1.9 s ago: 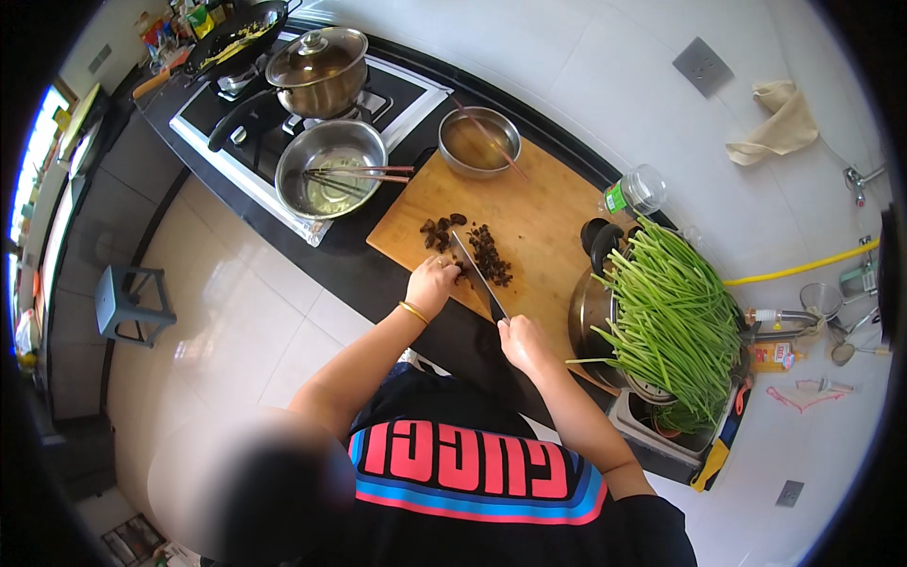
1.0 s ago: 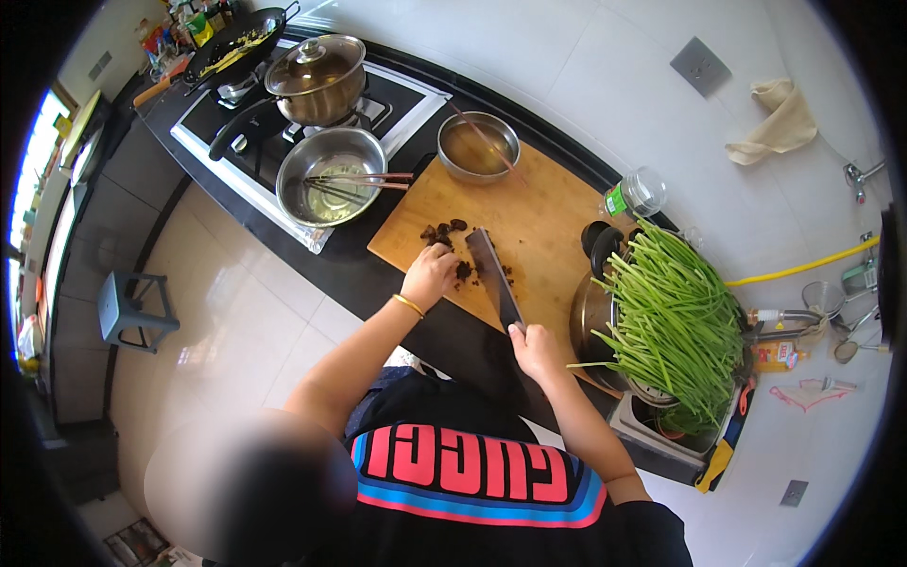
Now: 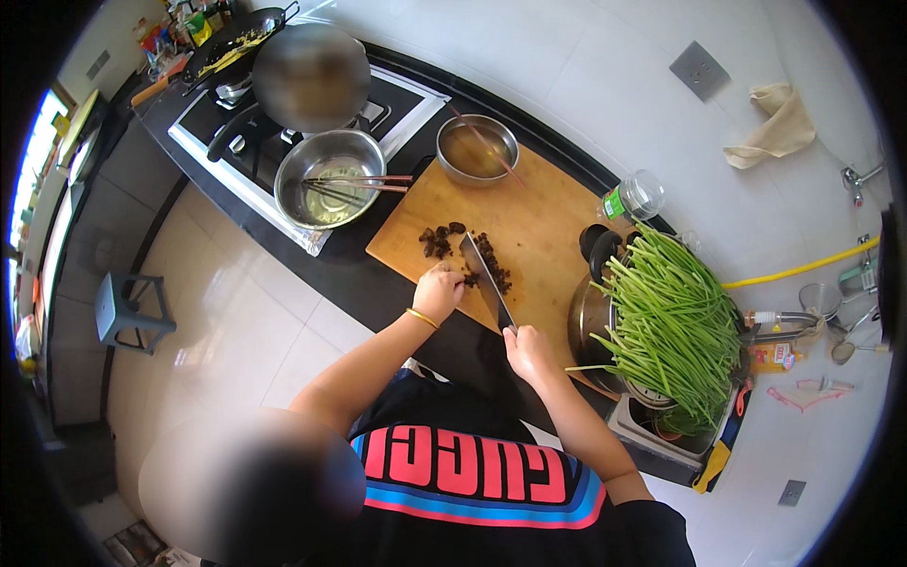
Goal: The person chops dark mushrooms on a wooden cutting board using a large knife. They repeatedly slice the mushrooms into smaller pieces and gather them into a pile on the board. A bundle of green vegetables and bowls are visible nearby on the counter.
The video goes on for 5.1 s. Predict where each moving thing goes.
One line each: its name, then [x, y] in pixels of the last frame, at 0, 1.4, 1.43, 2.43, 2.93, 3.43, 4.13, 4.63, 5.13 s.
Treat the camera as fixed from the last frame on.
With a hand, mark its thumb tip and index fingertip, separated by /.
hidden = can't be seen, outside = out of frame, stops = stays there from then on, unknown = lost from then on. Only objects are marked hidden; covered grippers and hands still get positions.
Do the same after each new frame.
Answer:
left hand: [462, 284]/[461, 281] [452, 279]/[448, 276] [448, 275]/[444, 272] [423, 242]/[415, 234] [432, 249]/[427, 243] [447, 258]/[442, 249] [452, 268]/[455, 266] [458, 273]/[461, 269] [457, 280]/[462, 270]

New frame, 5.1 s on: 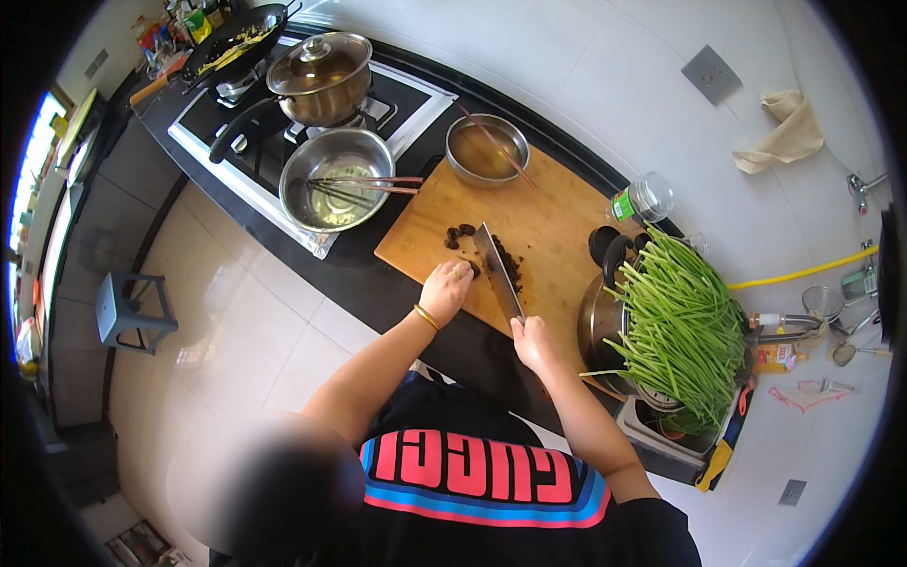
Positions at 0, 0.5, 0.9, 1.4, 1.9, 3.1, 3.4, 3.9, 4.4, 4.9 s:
large kitchen knife: [500, 274] [491, 280] [493, 281] [490, 283] [490, 285] [484, 279] [489, 281] [483, 287] [489, 282] [481, 291]
right hand: [511, 319]/[518, 333] [508, 326]/[517, 340] [515, 326]/[526, 341] [507, 326]/[516, 340] [511, 331]/[521, 347] [503, 324]/[513, 340] [512, 325]/[522, 342] [506, 330]/[517, 346] stops

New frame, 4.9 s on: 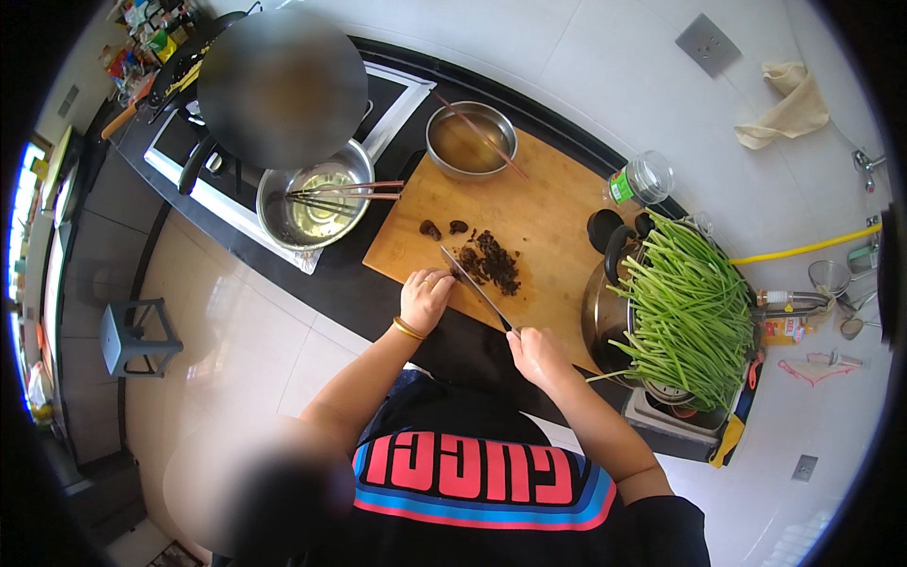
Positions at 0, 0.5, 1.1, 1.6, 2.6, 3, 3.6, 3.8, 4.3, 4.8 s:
large kitchen knife: [478, 291] [473, 291] [517, 281] [512, 291] [500, 280] [499, 279] [495, 282] [492, 284] [500, 279] [504, 273]
left hand: [449, 286]/[451, 279] [449, 283]/[448, 279] [471, 279]/[487, 262] [478, 280]/[476, 277] [457, 279]/[457, 270] [463, 284]/[460, 272] [463, 279]/[462, 270] [465, 281]/[463, 273] [453, 285]/[452, 272] [463, 272]/[467, 253]

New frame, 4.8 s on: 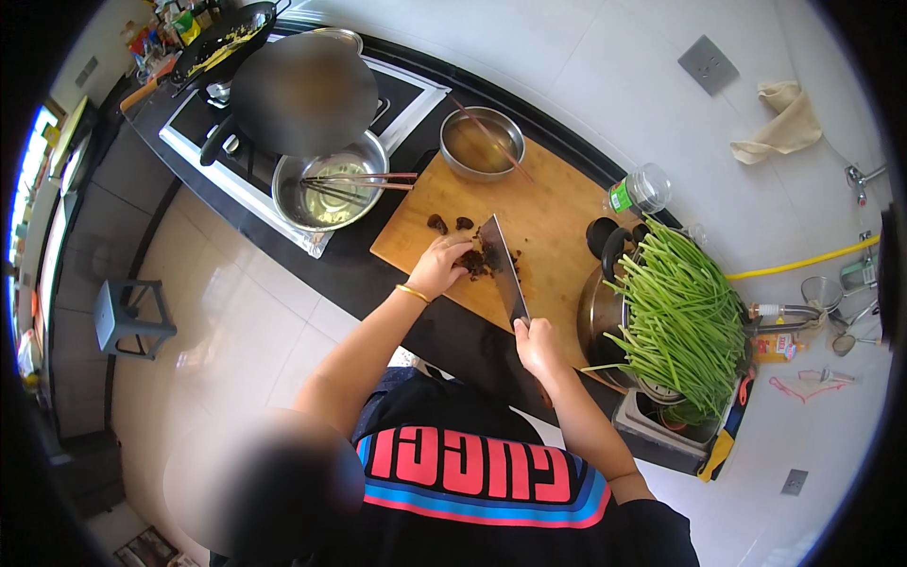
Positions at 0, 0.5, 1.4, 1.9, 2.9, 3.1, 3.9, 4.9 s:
large kitchen knife: [505, 271] [498, 274] [487, 277] [502, 278] [487, 283] [491, 275] [496, 279] [482, 287]
left hand: [465, 269]/[470, 250] [468, 275]/[470, 268] [451, 278]/[449, 269] [468, 275]/[466, 267] [461, 280]/[459, 274] [460, 282]/[458, 275] [465, 278]/[464, 270] [456, 281]/[457, 275]
right hand: [517, 321]/[522, 335] [509, 322]/[516, 337] [505, 323]/[513, 337] [516, 327]/[524, 342] [506, 329]/[514, 342] [508, 323]/[514, 336] [511, 330]/[521, 343] [499, 331]/[507, 346]

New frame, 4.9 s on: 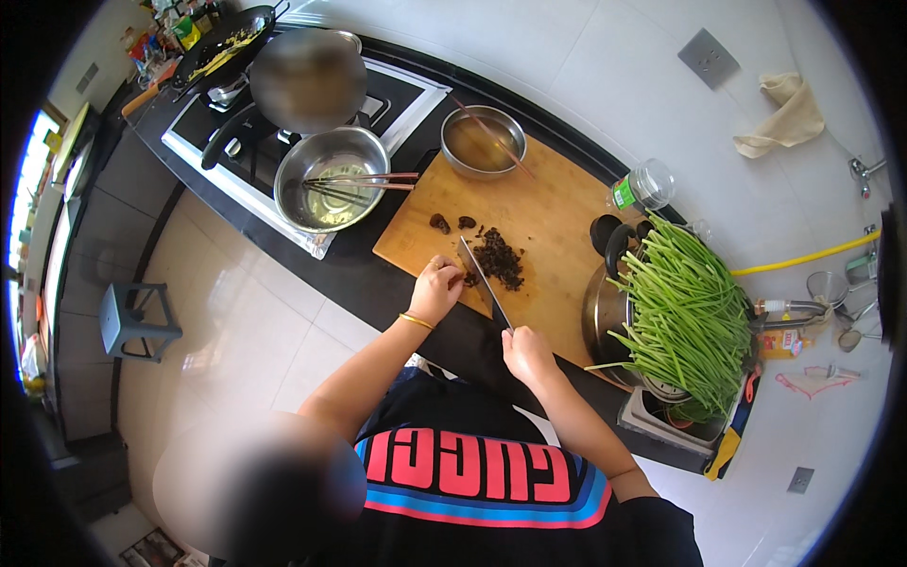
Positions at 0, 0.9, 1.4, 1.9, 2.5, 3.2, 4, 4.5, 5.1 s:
large kitchen knife: [486, 285] [531, 262] [516, 257] [496, 272] [481, 271] [484, 269] [472, 266] [507, 265] [494, 280]
dark mushroom piece: [466, 223] [466, 223] [470, 223] [459, 267] [460, 262] [461, 264] [459, 266] [466, 261] [465, 270]
left hand: [460, 280]/[461, 273] [482, 271]/[481, 257] [460, 229]/[462, 225] [452, 272]/[454, 263] [449, 267]/[446, 262] [452, 263]/[448, 262] [452, 266]/[448, 265] [459, 267]/[472, 256] [464, 277]/[461, 269]
right hand: [503, 329]/[511, 344] [535, 310]/[541, 326] [527, 310]/[530, 325] [512, 320]/[524, 338] [500, 319]/[509, 334] [504, 317]/[512, 330] [491, 314]/[500, 328] [513, 315]/[520, 340] [510, 329]/[519, 344]

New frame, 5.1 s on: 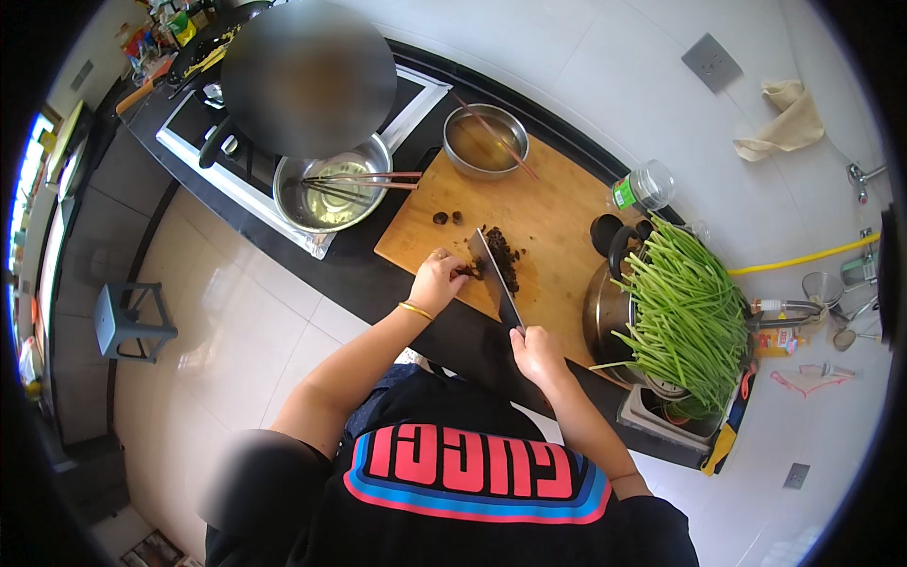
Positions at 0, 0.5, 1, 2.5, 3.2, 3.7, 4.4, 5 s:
large kitchen knife: [496, 281] [487, 277] [481, 277] [499, 274] [488, 281] [521, 270] [516, 279] [503, 282]
left hand: [466, 277]/[463, 270] [464, 274]/[463, 269] [458, 273]/[458, 268] [468, 274]/[467, 264] [466, 283]/[463, 278] [472, 287]/[466, 282] [441, 222]/[446, 213] [453, 224]/[454, 216]
right hand: [512, 330]/[521, 345] [503, 327]/[511, 341] [496, 325]/[507, 339] [518, 324]/[525, 337] [508, 328]/[516, 343] [530, 322]/[535, 338] [527, 333]/[532, 345] [519, 336]/[526, 350]

